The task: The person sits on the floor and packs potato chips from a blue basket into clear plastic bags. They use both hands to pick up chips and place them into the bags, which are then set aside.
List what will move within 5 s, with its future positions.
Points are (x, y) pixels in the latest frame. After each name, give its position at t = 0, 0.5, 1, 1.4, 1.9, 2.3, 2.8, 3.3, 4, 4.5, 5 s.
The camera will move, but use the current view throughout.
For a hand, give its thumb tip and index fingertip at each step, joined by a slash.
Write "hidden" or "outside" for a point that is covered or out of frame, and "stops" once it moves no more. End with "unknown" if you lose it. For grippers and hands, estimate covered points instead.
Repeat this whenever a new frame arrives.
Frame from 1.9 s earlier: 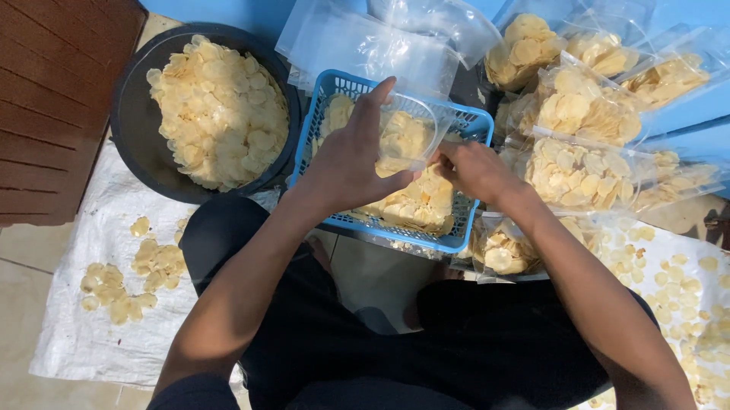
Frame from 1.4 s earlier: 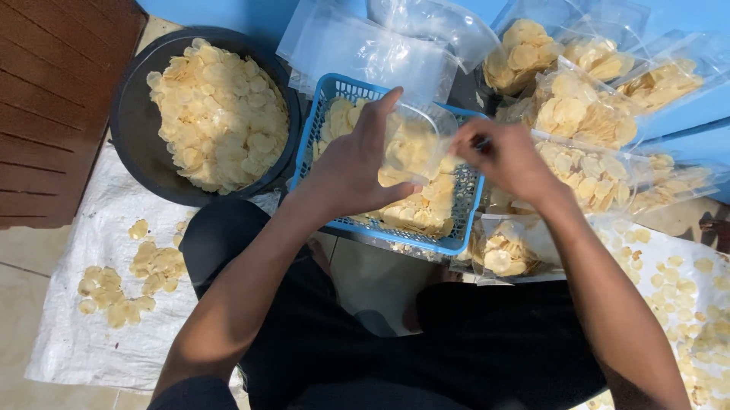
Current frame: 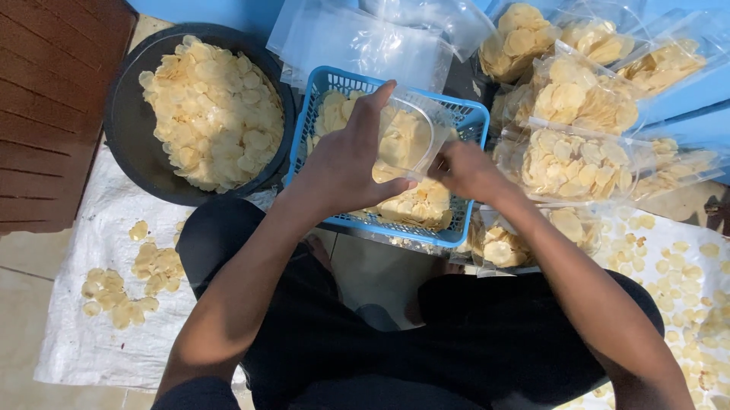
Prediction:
clear plastic bag with chips: (408, 137) (407, 136) (414, 139) (409, 138) (410, 138) (412, 138) (403, 136) (404, 136) (387, 120) (374, 122) (388, 129)
small bunch of potato chips: hidden hidden hidden hidden hidden hidden hidden hidden hidden (403, 183) (424, 165)
left hand: (419, 181)/(392, 88) (416, 181)/(390, 86) (419, 186)/(398, 91) (417, 187)/(394, 91) (417, 190)/(394, 91) (421, 188)/(398, 92) (413, 185)/(387, 86) (413, 184)/(387, 86) (403, 164)/(366, 58) (390, 162)/(349, 62) (397, 174)/(369, 74)
right hand: (432, 174)/(435, 172) (449, 145)/(452, 139) (470, 103)/(461, 105) (417, 185)/(419, 174) (482, 95)/(477, 93) (451, 147)/(446, 148) (434, 156)/(442, 153) (442, 140)/(442, 134) (414, 153)/(410, 144) (402, 192)/(394, 183) (424, 169)/(421, 162)

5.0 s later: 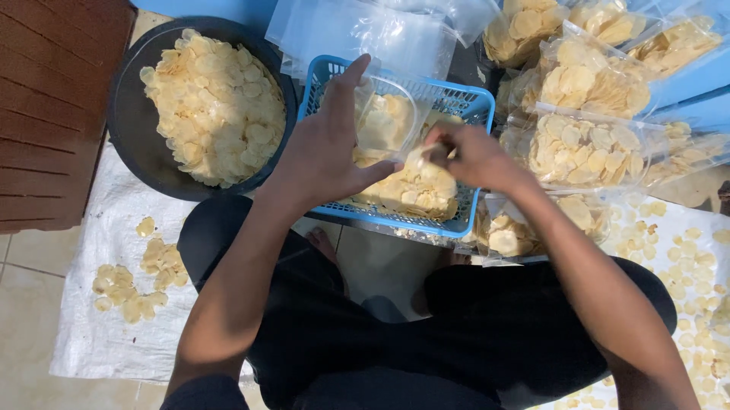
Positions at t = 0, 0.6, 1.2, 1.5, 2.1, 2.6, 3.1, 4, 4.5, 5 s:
clear plastic bag with chips: (389, 118) (409, 131) (396, 127) (396, 127) (401, 126) (404, 130) (395, 121) (398, 126) (405, 128) (379, 103)
small bunch of potato chips: hidden hidden hidden (445, 110) (470, 83) (434, 108) hidden hidden hidden hidden
left hand: (399, 164)/(368, 61) (420, 181)/(395, 76) (406, 177)/(379, 69) (405, 176)/(378, 68) (411, 177)/(383, 72) (414, 178)/(388, 71) (406, 173)/(379, 65) (408, 175)/(380, 69) (415, 176)/(393, 75) (402, 139)/(348, 32)
right hand: (427, 159)/(423, 152) (454, 110)/(455, 86) (435, 139)/(432, 132) (451, 113)/(449, 110) (482, 83)/(480, 85) (449, 109)/(439, 91) (462, 162)/(454, 165) (463, 123)/(463, 127) (443, 113)/(429, 96) (425, 129)/(419, 111)

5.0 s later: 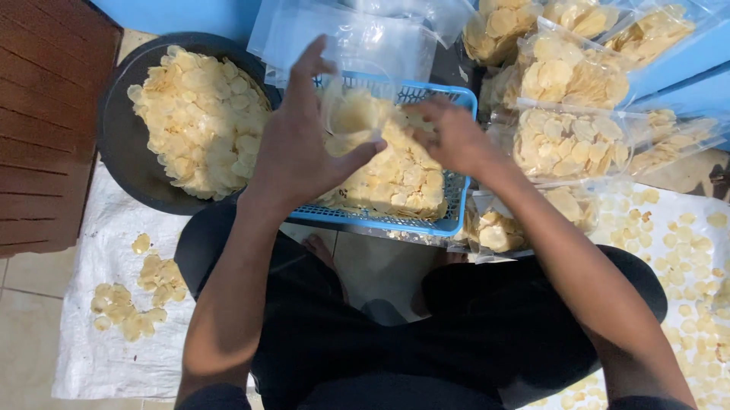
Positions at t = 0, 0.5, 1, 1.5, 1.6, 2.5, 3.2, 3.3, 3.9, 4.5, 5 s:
clear plastic bag with chips: (358, 108) (352, 77) (374, 90) (374, 103) (375, 101) (392, 118) (364, 111) (365, 113) (380, 121) (363, 112) (376, 118)
left hand: (384, 142)/(322, 41) (384, 109)/(304, 15) (395, 126)/(333, 33) (393, 135)/(339, 37) (395, 132)/(340, 37) (409, 159)/(369, 56) (379, 148)/(333, 57) (378, 151)/(332, 60) (398, 162)/(355, 70) (383, 150)/(331, 63) (393, 159)/(347, 70)
right hand: (409, 131)/(402, 113) (406, 131)/(398, 121) (450, 143)/(435, 122) (381, 165)/(392, 163) (387, 161)/(393, 163) (489, 99)/(478, 93) (416, 131)/(410, 124) (423, 123)/(418, 125) (439, 103)/(431, 86) (400, 161)/(398, 142) (457, 99)/(456, 104)

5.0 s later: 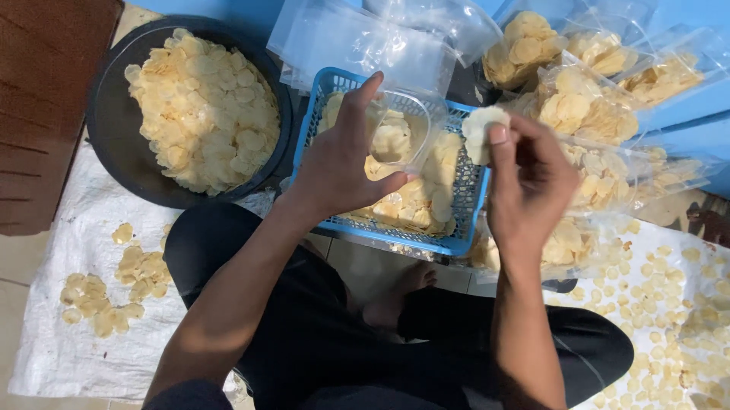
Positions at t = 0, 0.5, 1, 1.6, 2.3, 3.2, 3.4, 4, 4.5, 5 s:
clear plastic bag with chips: (401, 134) (399, 135) (391, 121) (395, 126) (403, 137) (387, 127) (391, 123) (409, 134) (407, 136) (406, 129)
small bunch of potato chips: hidden hidden hidden hidden hidden hidden (441, 148) (491, 141) hidden hidden
left hand: (412, 177)/(379, 82) (410, 176)/(373, 82) (406, 149)/(358, 69) (411, 157)/(366, 74) (417, 176)/(377, 84) (405, 159)/(361, 77) (407, 155)/(363, 76) (415, 174)/(383, 86) (415, 176)/(383, 88) (409, 168)/(369, 81)
right hand: (492, 127)/(488, 131) (509, 134)/(491, 140) (428, 171)/(425, 155) (437, 159)/(439, 161) (495, 126)/(486, 103) (420, 169)/(426, 167) (435, 162)/(443, 166) (487, 147)/(487, 136) (465, 138)/(450, 101) (512, 135)/(498, 93)

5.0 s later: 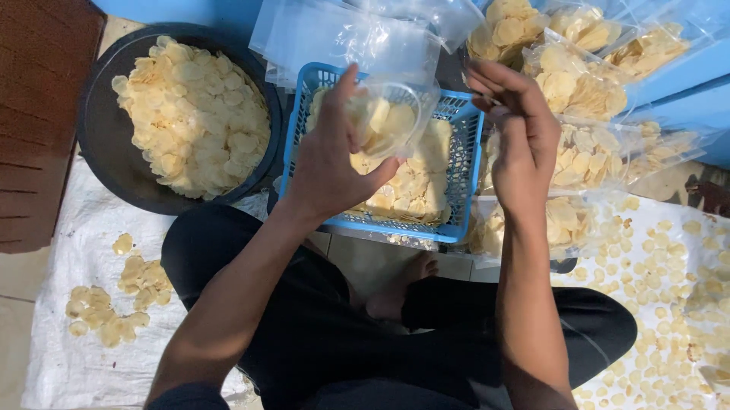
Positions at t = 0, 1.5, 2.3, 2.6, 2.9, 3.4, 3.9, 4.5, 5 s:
clear plastic bag with chips: (390, 118) (394, 125) (386, 123) (397, 131) (406, 137) (388, 120) (389, 126) (400, 124) (393, 127)
small bunch of potato chips: hidden hidden hidden (444, 136) (459, 108) hidden hidden hidden hidden
left hand: (397, 158)/(348, 73) (406, 160)/(365, 79) (397, 151)/(347, 72) (409, 168)/(375, 83) (413, 177)/(387, 87) (402, 155)/(348, 74) (402, 158)/(353, 78) (410, 159)/(367, 78) (407, 162)/(364, 80)
right hand: (495, 116)/(478, 74) (459, 107)/(452, 99) (423, 165)/(426, 159) (448, 134)/(446, 134) (452, 114)/(472, 85) (469, 126)/(462, 122) (429, 169)/(428, 157) (482, 120)/(484, 125) (466, 100)/(456, 92)

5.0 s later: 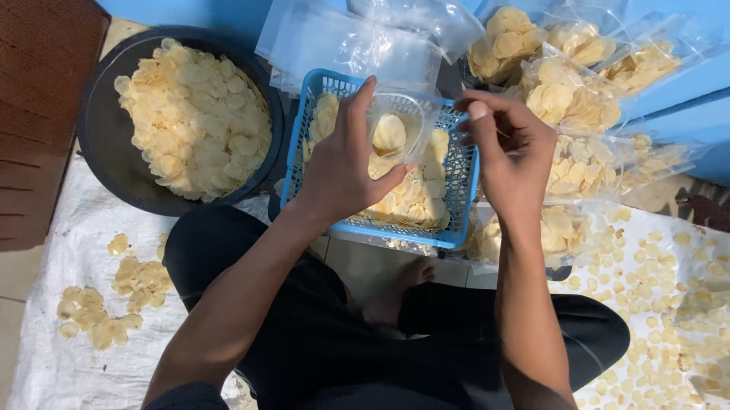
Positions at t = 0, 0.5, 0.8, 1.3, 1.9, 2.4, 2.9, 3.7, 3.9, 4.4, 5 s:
clear plastic bag with chips: (399, 130) (392, 128) (393, 126) (416, 139) (409, 133) (402, 129) (408, 126) (401, 123) (383, 115) (392, 121) (397, 124)
small bunch of potato chips: hidden hidden (406, 188) (489, 113) hidden hidden hidden hidden hidden hidden hidden
left hand: (411, 164)/(372, 82) (407, 154)/(363, 81) (406, 153)/(361, 77) (417, 176)/(399, 98) (414, 167)/(381, 90) (410, 159)/(371, 80) (415, 164)/(380, 85) (410, 160)/(363, 77) (401, 144)/(348, 70) (404, 149)/(357, 72) (406, 150)/(365, 78)
right hand: (473, 105)/(462, 97) (391, 206)/(394, 199) (406, 184)/(406, 184) (500, 113)/(506, 120) (504, 108)/(490, 115) (449, 191)/(438, 183) (474, 138)/(480, 134) (505, 109)/(478, 100) (463, 149)/(452, 146) (423, 188)/(426, 188) (438, 163)/(439, 168)

